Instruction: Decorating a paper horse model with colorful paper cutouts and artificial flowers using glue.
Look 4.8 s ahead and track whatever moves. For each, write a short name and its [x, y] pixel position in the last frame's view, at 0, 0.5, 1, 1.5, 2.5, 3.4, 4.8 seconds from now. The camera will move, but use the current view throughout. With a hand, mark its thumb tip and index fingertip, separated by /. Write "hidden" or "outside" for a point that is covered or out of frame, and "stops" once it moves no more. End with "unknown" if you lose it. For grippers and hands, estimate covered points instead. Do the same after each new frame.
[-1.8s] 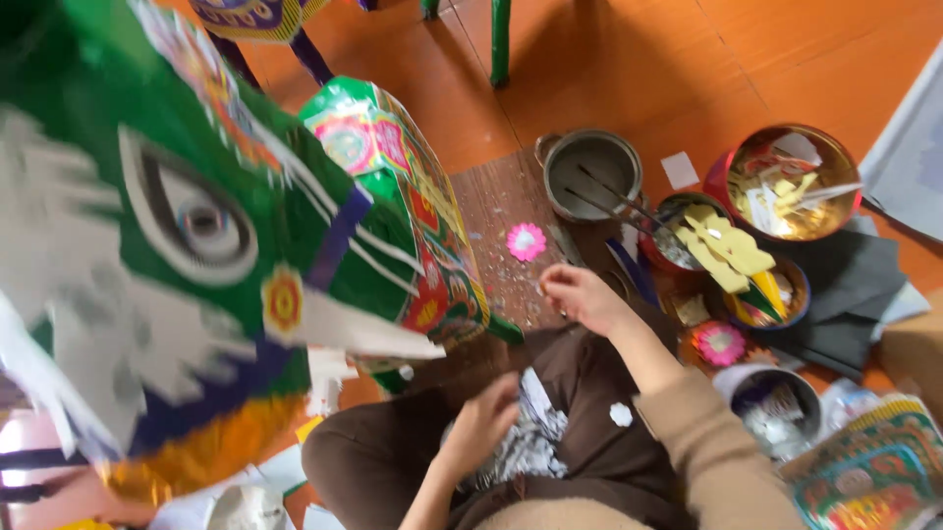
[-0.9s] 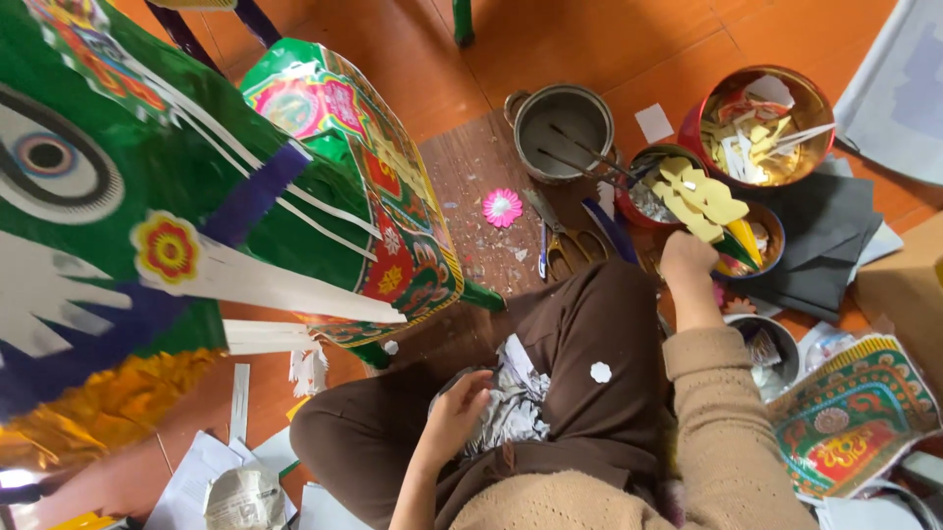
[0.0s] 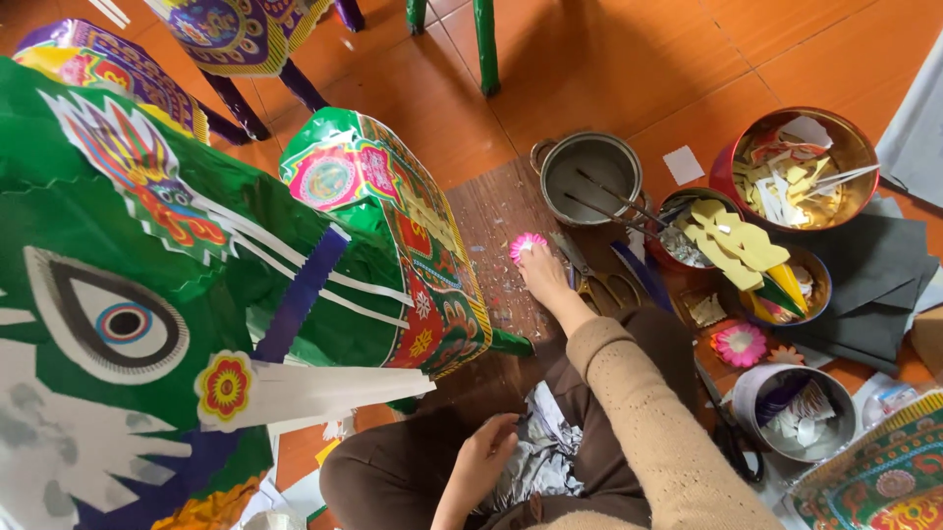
pink paper flower: [528, 249] [541, 339] [569, 416] [564, 416] [564, 435] [558, 418] [513, 417]
thin glue brush: [604, 212] [604, 212] [604, 212] [604, 212] [604, 212] [604, 212] [589, 237]
left hand: [513, 434]/[520, 418] [538, 406]/[512, 361] [563, 411]/[567, 405] [551, 416]/[558, 411] [571, 463]/[541, 407] [551, 428]/[554, 425] [505, 421]/[506, 420]
right hand: [519, 266]/[527, 266] [559, 341]/[560, 341] [711, 310]/[708, 308] [710, 317]/[712, 310] [559, 449]/[570, 449] [555, 491]/[557, 454] [613, 280]/[608, 254]

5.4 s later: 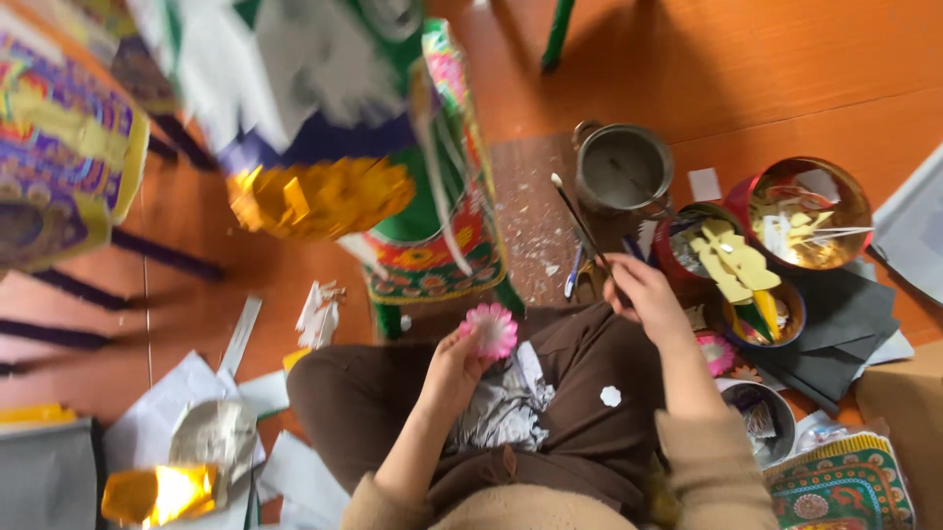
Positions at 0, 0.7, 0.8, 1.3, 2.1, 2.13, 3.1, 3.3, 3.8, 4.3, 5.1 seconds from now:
pink paper flower: [489, 331] [490, 331] [490, 331] [496, 335] [511, 355] [511, 356] [557, 380] [593, 394] [555, 379] [542, 385] [573, 414]
small peach paper flower: hidden hidden hidden hidden hidden hidden [724, 353] [623, 366] [567, 359] [562, 361] [601, 382]
thin glue brush: [586, 236] [570, 341] [571, 338] [637, 216] [653, 196] stops
left hand: [477, 325]/[485, 323] [471, 328]/[484, 323] [473, 326]/[485, 320] [476, 334]/[484, 330] [495, 351]/[493, 346] [494, 351]/[492, 347] [552, 375]/[571, 375] [584, 397]/[606, 392] [550, 381]/[569, 373] [530, 376]/[552, 371] [564, 401]/[586, 398]
right hand: [614, 265]/[601, 260] [615, 378]/[605, 363] [615, 373]/[606, 360] [662, 248]/[658, 244] [764, 378]/[757, 376] [762, 377]/[758, 377] [716, 360]/[717, 352] [616, 368]/[623, 372] [564, 372]/[567, 367] [610, 367]/[608, 365] [606, 391]/[609, 382]

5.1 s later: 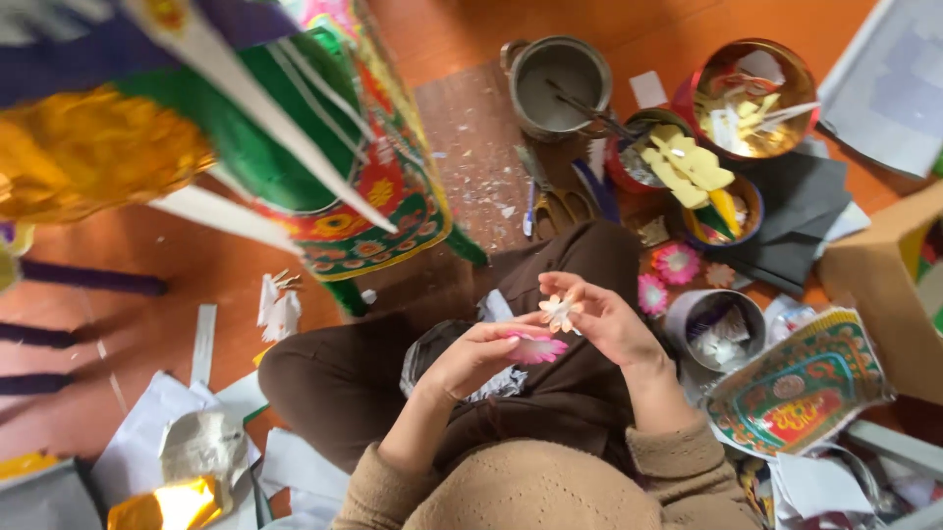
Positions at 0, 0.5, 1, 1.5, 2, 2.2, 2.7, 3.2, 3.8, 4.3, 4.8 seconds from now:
pink paper flower: [535, 349] [520, 344] [502, 341] [492, 336] [502, 331] [500, 333] [495, 335] [485, 295] [458, 305] [458, 299] [431, 284]
small peach paper flower: [558, 312] [533, 325] [527, 303] [492, 325] [501, 326] [506, 320] [496, 331] [479, 319] [460, 305] [460, 300] hidden
thin glue brush: [589, 112] [589, 112] [589, 112] [589, 112] [589, 112] [589, 112] [589, 112] [589, 112] [572, 106] [548, 131] [539, 173]
left hand: [523, 338]/[545, 331] [510, 352]/[532, 339] [492, 332]/[506, 320] [486, 321]/[497, 320] [489, 322]/[502, 319] [497, 327]/[507, 321] [506, 336]/[502, 322] [475, 319]/[463, 298] [454, 310]/[461, 294] [451, 310]/[460, 292] [405, 286]/[427, 265]
right hand: [565, 319]/[567, 311] [561, 310]/[524, 313] [524, 313]/[525, 286] [498, 331]/[477, 319] [491, 336]/[496, 293] [491, 332]/[492, 300] [501, 314]/[502, 312] [496, 304]/[499, 300] [573, 124]/[571, 125] [565, 166]/[566, 147] [558, 169]/[545, 174]

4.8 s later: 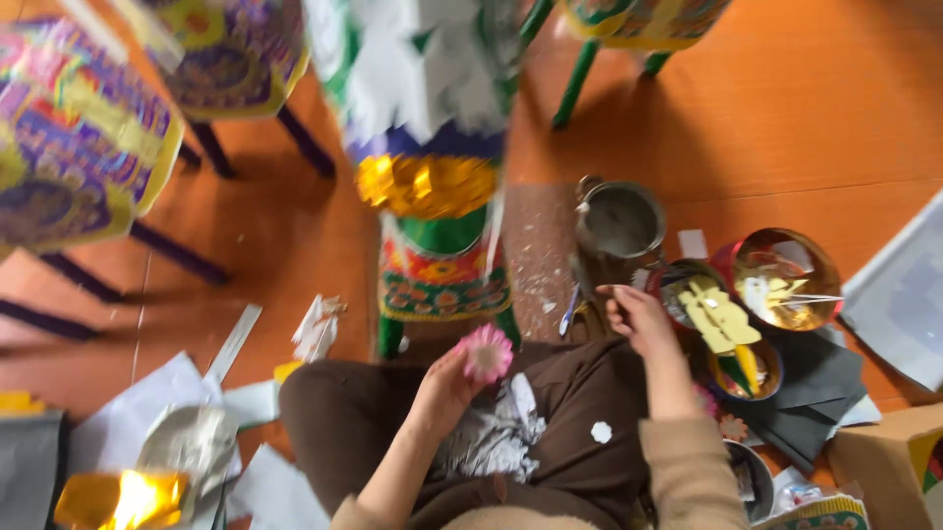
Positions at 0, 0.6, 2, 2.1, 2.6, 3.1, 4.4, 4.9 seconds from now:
pink paper flower: [486, 355] [488, 354] [520, 324] [523, 328] [519, 349] [501, 330] outside outside
small peach paper flower: hidden hidden [522, 324] hidden hidden hidden outside outside
thin glue brush: [595, 289] [537, 391] [643, 250] stops
left hand: [465, 349]/[485, 336] [465, 356]/[479, 349] [495, 330]/[509, 317] [489, 325]/[522, 333] [530, 378]/[514, 352] [503, 359]/[491, 341] outside outside
right hand: [613, 290]/[600, 291] [572, 420]/[559, 409] [520, 362]/[525, 337] [513, 364]/[515, 335] [531, 376]/[525, 378] [485, 394]/[490, 320] outside outside

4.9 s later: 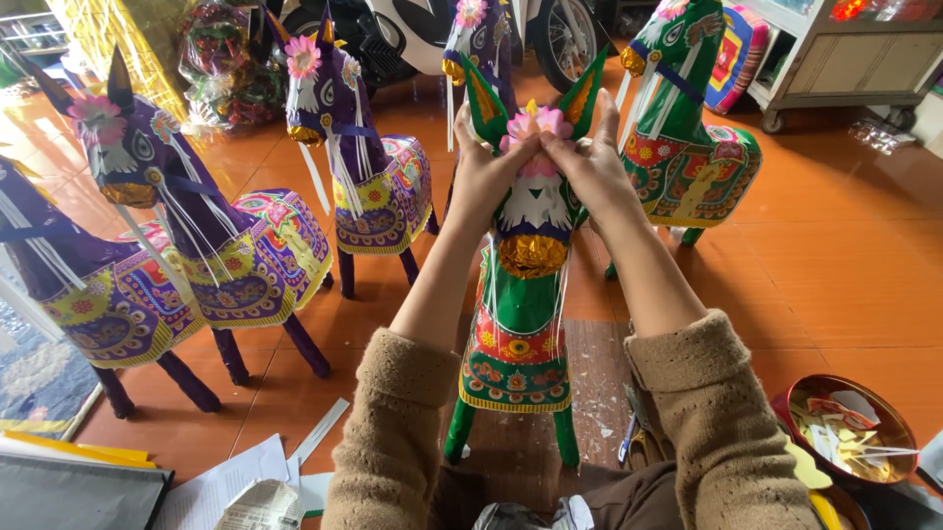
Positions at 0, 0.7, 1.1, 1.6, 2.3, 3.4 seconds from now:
green paper horse: [525, 280] [522, 286] [519, 288] [520, 285] [519, 317] [840, 211]
left hand: [537, 137]/[482, 100] [510, 145]/[468, 114] [507, 146]/[469, 117] [491, 173]/[464, 134] [469, 447]/[457, 425] [528, 453]/[515, 461]
right hand: [546, 133]/[600, 92] [590, 143]/[610, 91] [568, 164]/[532, 171] [600, 195]/[597, 187] [549, 445]/[549, 427] [746, 280]/[752, 281]

